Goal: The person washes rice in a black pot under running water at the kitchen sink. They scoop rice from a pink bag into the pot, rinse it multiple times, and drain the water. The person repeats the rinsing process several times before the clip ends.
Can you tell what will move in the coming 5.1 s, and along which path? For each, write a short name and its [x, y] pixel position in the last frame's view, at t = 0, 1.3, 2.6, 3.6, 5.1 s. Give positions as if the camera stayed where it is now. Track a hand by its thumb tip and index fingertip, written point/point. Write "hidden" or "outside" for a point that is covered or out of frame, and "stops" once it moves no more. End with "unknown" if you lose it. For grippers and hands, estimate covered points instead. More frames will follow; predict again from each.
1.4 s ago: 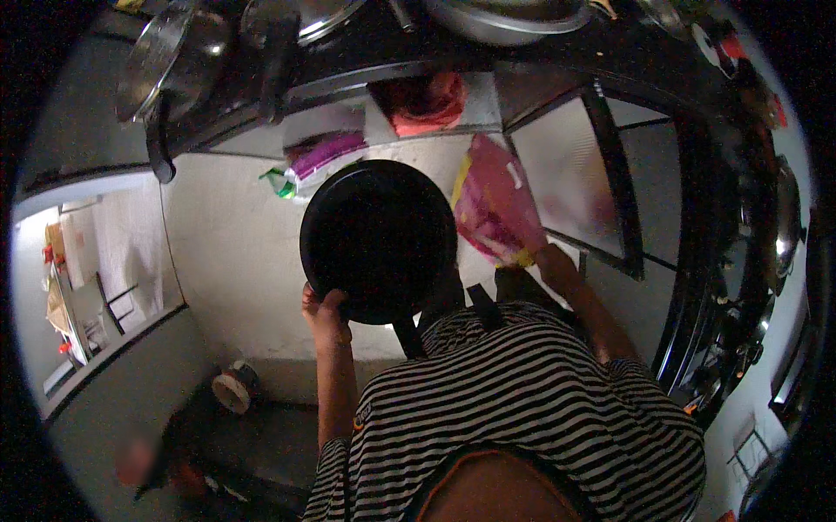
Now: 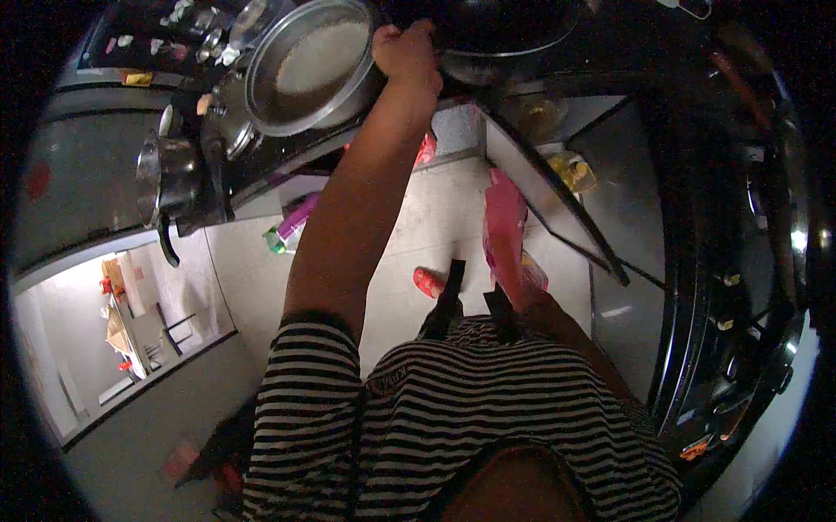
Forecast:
black rice cooker pot: [496, 26] outside stops
pink rice bag: [509, 235] [358, 261] [373, 266] [346, 268] [242, 345]
left hand: [422, 27]/[412, 29] [344, 284]/[349, 284] [375, 293]/[382, 292] [346, 292]/[358, 296] [242, 361]/[259, 361]
right hand: [519, 306]/[517, 300] [410, 319]/[413, 310] [383, 129]/[387, 126] [388, 134]/[393, 128] [378, 302]/[366, 294]

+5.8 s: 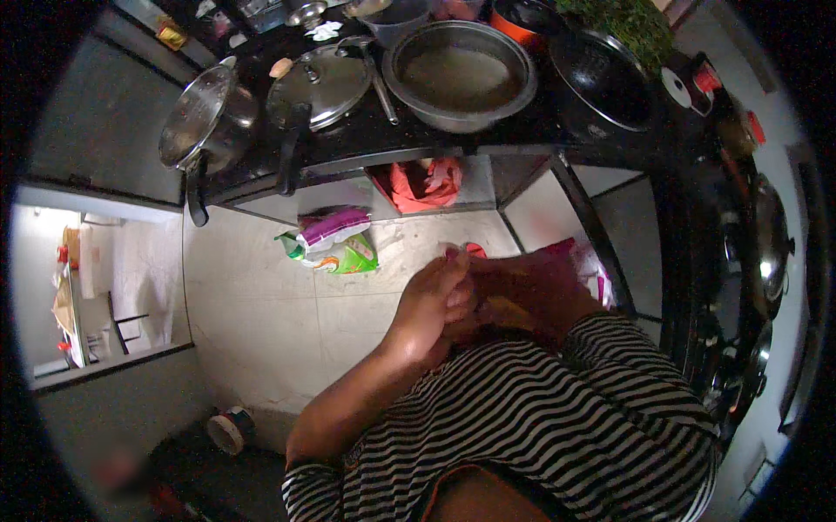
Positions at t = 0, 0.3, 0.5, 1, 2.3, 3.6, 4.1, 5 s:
pink rice bag: [529, 287] [542, 265] [550, 243] [557, 225] [558, 231] [509, 249] [528, 227] [559, 217]
red measuring cup: hidden [498, 263] [515, 246] [605, 151] [517, 249] [487, 260] [524, 228] [649, 83]
left hand: [463, 256]/[471, 274] [478, 238]/[491, 245] [481, 217]/[493, 224] [505, 194]/[498, 209] [505, 214]/[514, 221] [450, 235]/[462, 239] [467, 207]/[473, 221] [505, 197]/[511, 203]
right hand: [449, 312]/[436, 297] [501, 278]/[485, 266] [532, 253]/[516, 236] [636, 162]/[612, 155] [518, 260]/[510, 230] [505, 279]/[491, 252] [526, 235]/[524, 203] [668, 103]/[664, 87]

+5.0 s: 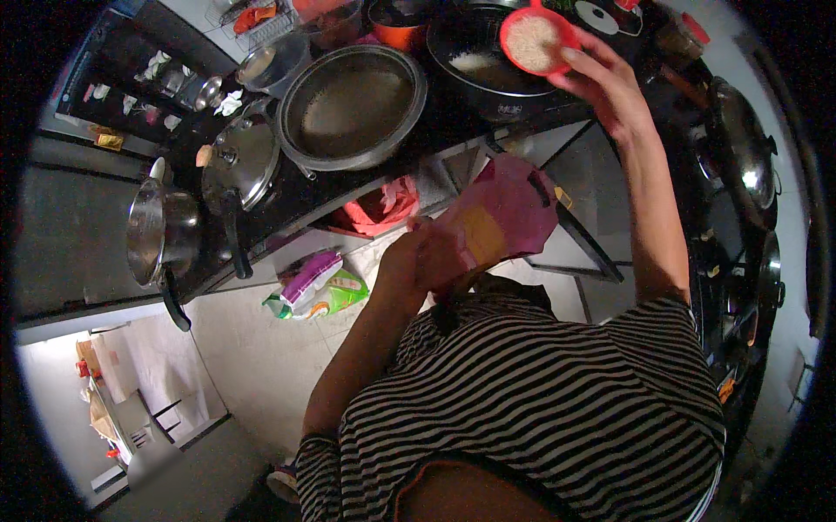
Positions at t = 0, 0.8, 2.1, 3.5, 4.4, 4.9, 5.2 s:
pink rice bag: [486, 224] [479, 226] [459, 237] [437, 285] [403, 307] [416, 249] [433, 213]
red measuring cup: [537, 40] [533, 20] [520, 23] hidden hidden hidden hidden
left hand: [423, 227]/[432, 229] [418, 236]/[424, 245] [386, 277]/[402, 259] [391, 287]/[399, 292] [446, 310]/[444, 306] [457, 278]/[449, 263] [421, 297]/[418, 291]
right hand: [565, 56]/[558, 36] [554, 26]/[558, 17] [528, 28]/[542, 9] [461, 243]/[450, 219] [439, 288]/[430, 289] [434, 238]/[435, 230] [431, 171]/[433, 157]

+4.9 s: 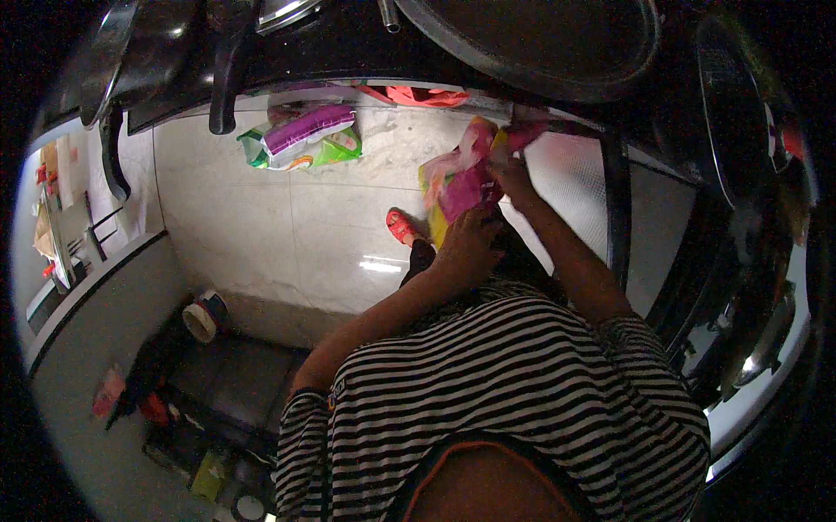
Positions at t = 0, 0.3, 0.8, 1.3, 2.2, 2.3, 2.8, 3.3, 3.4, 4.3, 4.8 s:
black rice cooker pot: [725, 117] [725, 117] [725, 117] [725, 117] [725, 117] [725, 117] [725, 117] [725, 117] [725, 117] [667, 281] [434, 400]
pink rice bag: [464, 176] [502, 142] [500, 123] [496, 99] [496, 99] [496, 99] hidden hidden hidden hidden hidden
black-framed frosted cabinet door: [577, 196] [577, 196] [577, 196] [575, 192] [508, 170] [496, 158] [443, 107] [449, 131] [450, 136] [476, 269] hidden
left hand: [498, 250]/[499, 227] [444, 241]/[442, 227] [402, 259]/[402, 252] [373, 263]/[374, 251] [369, 308]/[371, 299] [367, 305]/[368, 295] [342, 276]/[344, 261] [655, 173]/[640, 138] [697, 158]/[653, 121] [547, 374]/[542, 299] [466, 427]/[441, 408]
right hand: [486, 169]/[490, 158] [524, 92]/[535, 80] [529, 97]/[537, 78] [599, 239]/[619, 221] [494, 208]/[491, 198] [471, 177]/[469, 166] [436, 106]/[433, 88] [665, 215]/[649, 209] [718, 221]/[700, 201] [646, 317]/[675, 282] [508, 370]/[478, 339]

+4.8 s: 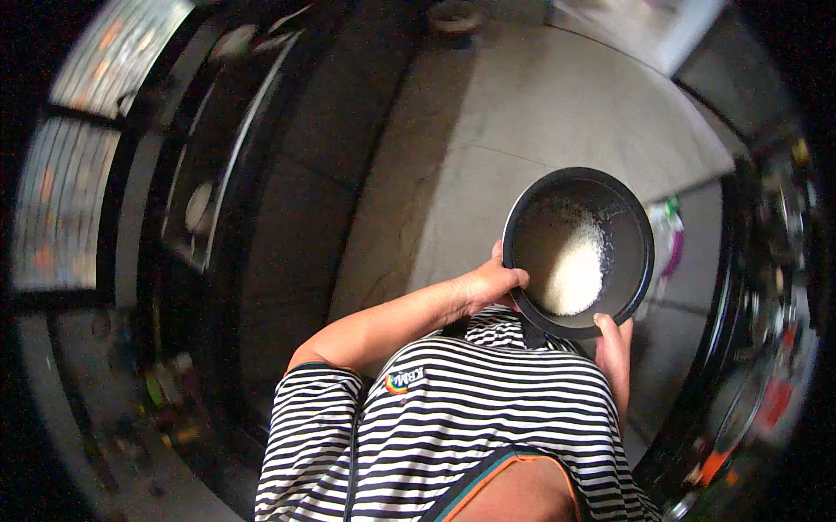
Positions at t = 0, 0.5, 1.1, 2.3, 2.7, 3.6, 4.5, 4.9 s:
black rice cooker pot: [577, 252] [590, 294] [602, 281] [523, 280] [501, 281] [490, 332] [515, 316] [520, 306]
left hand: [530, 279]/[525, 253] [555, 350]/[528, 310] [541, 363]/[530, 333] [440, 315]/[427, 317] [470, 318]/[452, 314] [467, 370]/[449, 366] [492, 362]/[472, 352] [491, 354]/[477, 347]
right hand: [602, 317]/[609, 294] [631, 331]/[630, 297] [643, 312]/[639, 302] [575, 280]/[561, 256] [554, 268]/[546, 253] [546, 310]/[531, 282] [568, 304]/[557, 272] [571, 296]/[562, 267]

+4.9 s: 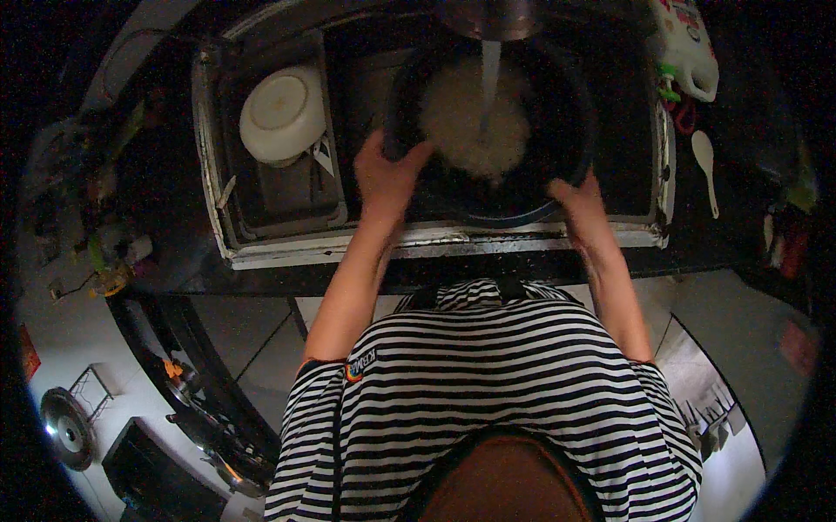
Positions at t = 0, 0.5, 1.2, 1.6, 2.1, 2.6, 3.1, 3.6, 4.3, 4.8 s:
black rice cooker pot: [491, 128] [488, 131] [448, 129] [490, 132] [495, 131] [484, 125] [486, 125] [476, 124] [479, 129] [491, 134]
left hand: [416, 149]/[407, 131] [408, 152]/[400, 129] [383, 151]/[371, 138] [421, 143]/[412, 135] [427, 137]/[418, 126] [419, 142]/[409, 131] [419, 140]/[412, 127] [407, 146]/[400, 134] [418, 146]/[409, 139] [426, 149]/[413, 144]
right hand: [545, 179]/[557, 150] [542, 181]/[545, 151] [510, 115]/[495, 95] [458, 165]/[449, 154] [463, 129]/[457, 113] [475, 130]/[467, 118] [498, 143]/[497, 127] outside [458, 114]/[441, 89] [463, 135]/[456, 119]

